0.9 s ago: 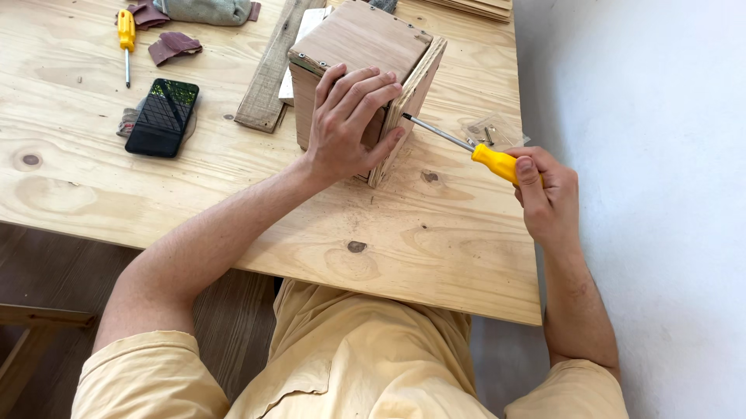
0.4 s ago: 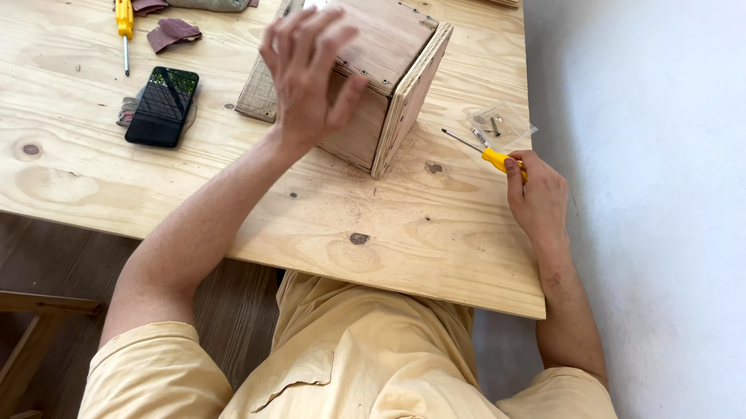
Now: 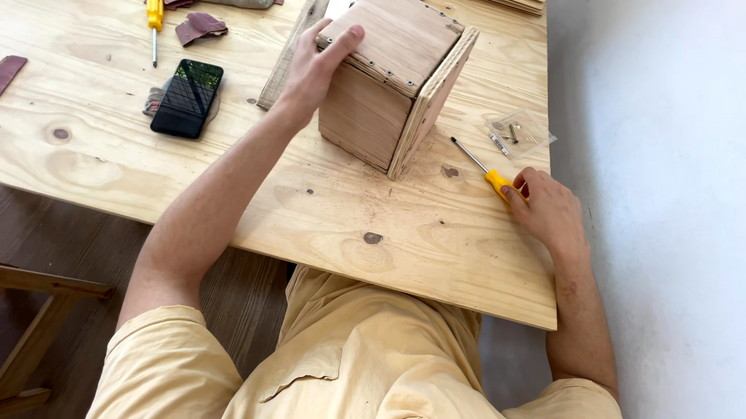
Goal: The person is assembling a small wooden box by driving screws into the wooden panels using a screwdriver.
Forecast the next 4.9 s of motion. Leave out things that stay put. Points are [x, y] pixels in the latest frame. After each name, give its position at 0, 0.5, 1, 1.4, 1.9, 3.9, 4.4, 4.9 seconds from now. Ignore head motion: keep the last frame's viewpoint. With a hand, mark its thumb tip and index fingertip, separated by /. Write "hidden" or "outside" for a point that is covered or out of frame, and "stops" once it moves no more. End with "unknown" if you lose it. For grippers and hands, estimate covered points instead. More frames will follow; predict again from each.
small wooden box: [394, 84] [396, 83] [409, 84] [420, 77] [412, 77] outside stops
yellow-handled screwdriver: [493, 177] [473, 141] stops
left hand: [359, 30]/[341, 21] [372, 76]/[339, 35] [417, 97]/[377, 40] [412, 100]/[379, 72] [404, 85]/[381, 77] unknown
right hand: [508, 186]/[519, 191] [444, 151]/[459, 90] [438, 134]/[479, 99] [474, 127]/[503, 116] [467, 128]/[487, 126] [527, 343]/[503, 343] unknown

